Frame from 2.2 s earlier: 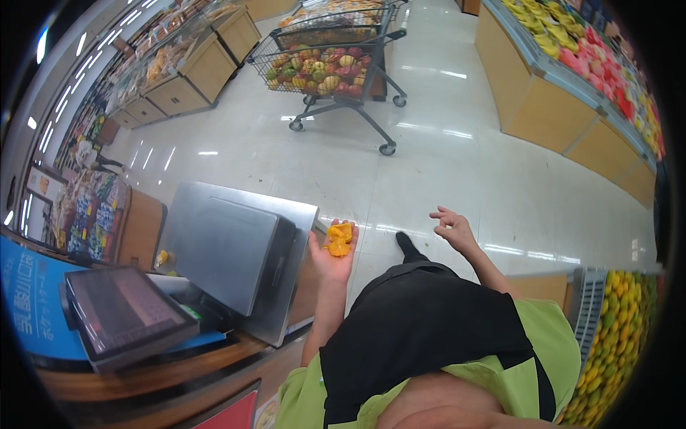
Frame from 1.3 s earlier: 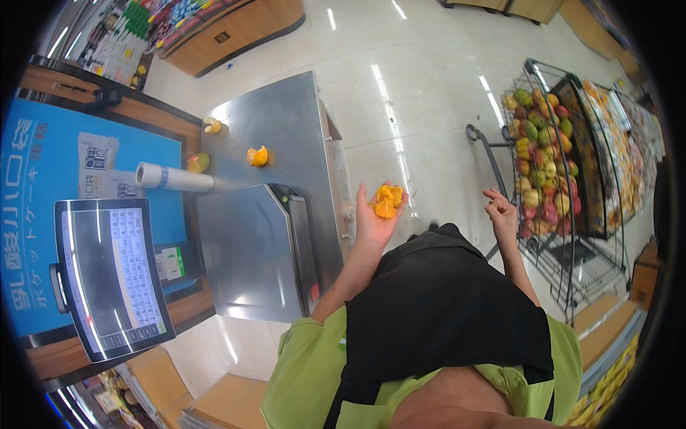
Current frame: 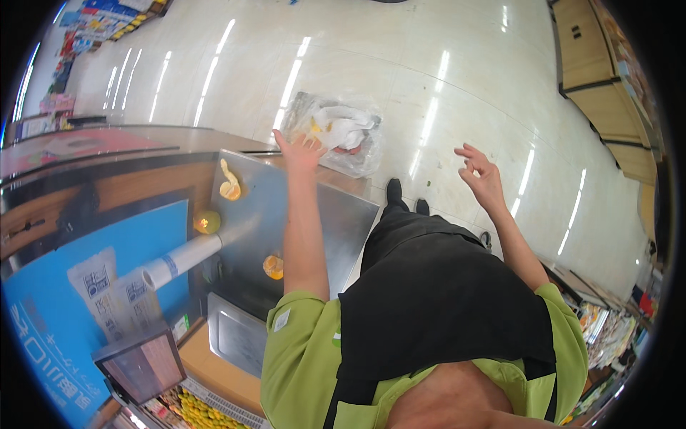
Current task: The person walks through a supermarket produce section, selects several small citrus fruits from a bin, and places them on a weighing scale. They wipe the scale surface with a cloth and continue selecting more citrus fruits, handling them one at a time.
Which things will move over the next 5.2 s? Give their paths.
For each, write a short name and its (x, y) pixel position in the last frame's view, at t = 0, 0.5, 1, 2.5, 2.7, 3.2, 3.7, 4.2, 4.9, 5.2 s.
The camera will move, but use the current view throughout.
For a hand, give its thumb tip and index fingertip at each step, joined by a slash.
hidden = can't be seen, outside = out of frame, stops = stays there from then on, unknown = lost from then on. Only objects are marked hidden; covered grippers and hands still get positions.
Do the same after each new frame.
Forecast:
green and dark gray cloth: hidden (211, 271) (211, 271) (302, 262) (298, 261) (238, 241) (251, 241) (296, 284) (362, 164) (319, 220)
left hand: (273, 132)/(305, 136) (268, 208)/(301, 175) (306, 327)/(309, 282) (278, 270)/(286, 257) (279, 268)/(287, 251) (309, 307)/(312, 285) (335, 333)/(336, 317) (330, 334)/(331, 318) (305, 259)/(275, 270) (300, 255)/(273, 253)
right hand: (462, 172)/(472, 179) (351, 140)/(356, 127) (295, 195)/(272, 191) (311, 271)/(298, 272) (325, 265)/(294, 268) (235, 253)/(216, 238) (267, 258)/(254, 257) (320, 282)/(315, 292) (375, 158)/(367, 164) (340, 228)/(326, 235)

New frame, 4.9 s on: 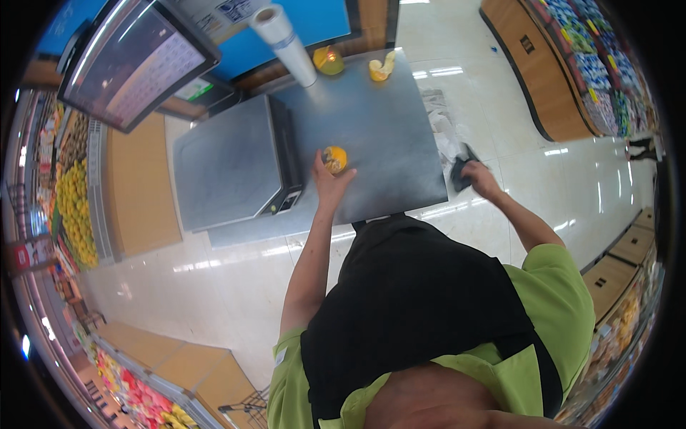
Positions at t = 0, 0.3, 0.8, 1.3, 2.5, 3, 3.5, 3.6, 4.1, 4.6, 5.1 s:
half-peeled orange: (334, 160) (339, 152) (331, 114) (344, 89) stops
green and dark gray cloth: (463, 171) (409, 161) (431, 116) (435, 153) (395, 130) (415, 168) (373, 163) (370, 164) (411, 161) (412, 138) (392, 127)
left hand: (353, 172)/(319, 151) (345, 165)/(331, 140) (337, 123)/(324, 105) (347, 103)/(334, 78) (319, 230)/(314, 220) (308, 238)/(303, 231) (341, 169)/(355, 163) (346, 157)/(359, 152) (386, 147)/(391, 146) (358, 118)/(361, 111) (338, 176)/(338, 171)
right hand: (468, 178)/(461, 175) (403, 185)/(392, 176) (393, 109)/(393, 97) (411, 170)/(404, 157) (374, 134)/(367, 120) (413, 185)/(399, 181) (382, 170)/(378, 150) (378, 181)/(375, 163) (425, 167)/(420, 148) (431, 149)/(431, 141) (384, 113)/(381, 109)

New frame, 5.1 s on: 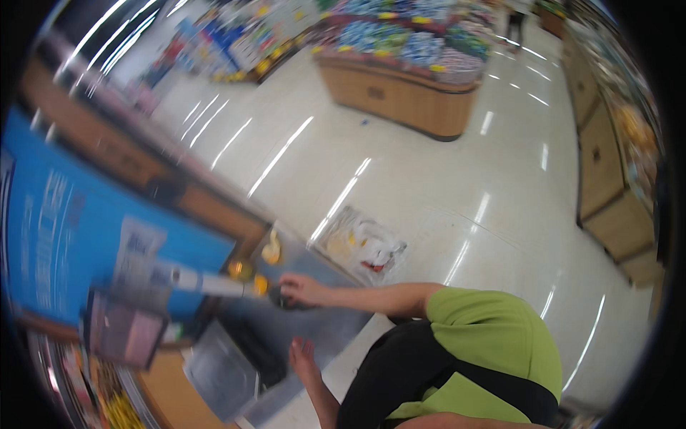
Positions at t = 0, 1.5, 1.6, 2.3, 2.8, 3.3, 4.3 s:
left hand: (293, 343)/(297, 338) outside outside outside outside (136, 364)/(142, 362) (119, 275)/(124, 276)
right hand: (281, 290)/(279, 287) outside outside (202, 428)/(201, 428) (155, 396)/(152, 396) (130, 342)/(128, 344) (116, 251)/(114, 253)

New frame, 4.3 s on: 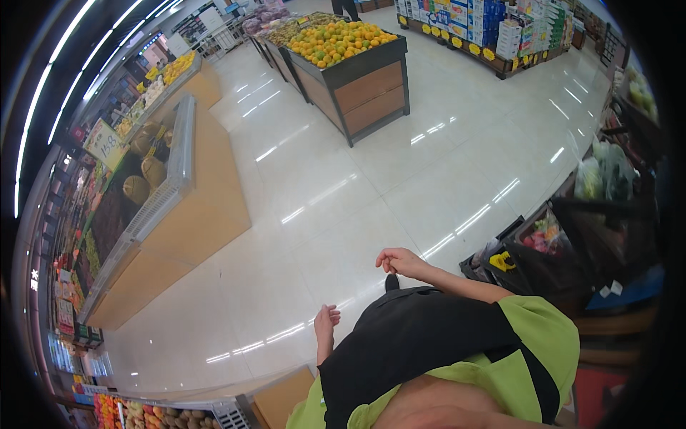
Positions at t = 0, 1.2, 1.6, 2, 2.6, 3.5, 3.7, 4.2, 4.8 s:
yellow-green tangerine: hidden hidden hidden (343, 59) (351, 38) (351, 39) hidden hidden hidden
yellow-green tangerine: hidden hidden hidden hidden hidden (328, 68) (332, 68) (333, 51) (332, 49)
left hand: (322, 304)/(335, 306) (333, 77)/(330, 77) (347, 58)/(343, 51) (342, 63)/(337, 59) (342, 63)/(338, 59) (339, 71)/(334, 66) (335, 69)/(334, 62) (336, 47)/(331, 47) (331, 42)/(336, 45)
right hand: (391, 264)/(379, 267) (362, 67)/(361, 67) (356, 50)/(353, 47) (349, 59)/(340, 55) (350, 39)/(349, 36) (348, 53)/(341, 49) (348, 46)/(345, 40) (347, 42)/(352, 41) (334, 39)/(335, 41)

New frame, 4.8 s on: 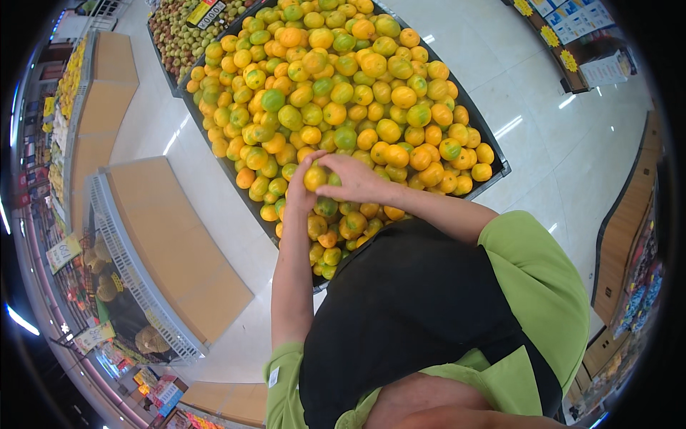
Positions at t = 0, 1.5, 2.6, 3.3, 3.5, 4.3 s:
green tangerine: (345, 137) (340, 165) (338, 193) stops
left hand: (309, 158)/(321, 152) (350, 174)/(339, 155) (349, 160)/(341, 138) (348, 167)/(342, 149) (347, 169)/(341, 151) (361, 226)/(354, 200)
right hand: (321, 190)/(320, 167) (363, 188)/(363, 172) (350, 143)/(366, 143) (349, 143)/(365, 147) (345, 147)/(364, 143) (359, 196)/(354, 177)

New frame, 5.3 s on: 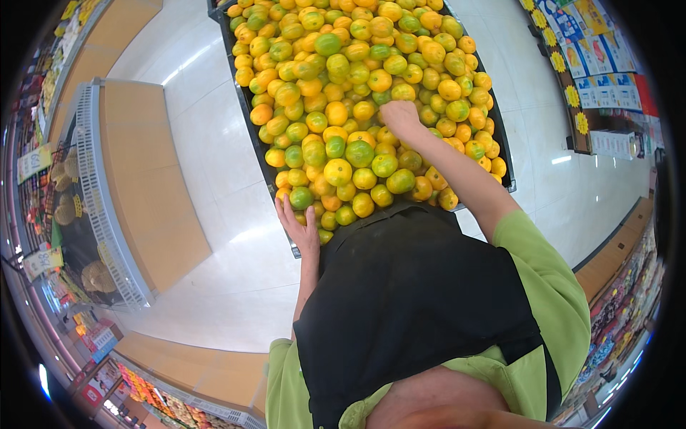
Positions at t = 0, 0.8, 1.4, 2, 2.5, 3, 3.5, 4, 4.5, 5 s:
small yellow-orange tangerine: (290, 224) (290, 224) (290, 224) (290, 224) (290, 224) (290, 224) (290, 224) (290, 224) (302, 219) (273, 235)
yellow-orange tangerine: hidden hidden (388, 108) (389, 138) (398, 117) (407, 143) hidden hidden hidden hidden
left hand: (311, 208)/(287, 195) (300, 206)/(283, 199) (330, 142)/(325, 129) (390, 146)/(378, 129) (253, 212)/(243, 199) (234, 308)/(236, 307) (241, 306)/(234, 302) (293, 246)/(280, 239) (305, 220)/(300, 216) (260, 237)/(268, 230)
right hand: (387, 116)/(388, 116) (392, 110)/(385, 107) (395, 113)/(389, 97) (404, 151)/(397, 123) (406, 130)/(403, 108) (405, 143)/(406, 120) (269, 282)/(257, 275) (305, 251)/(299, 241) (312, 262)/(317, 250) (300, 263)/(297, 249)

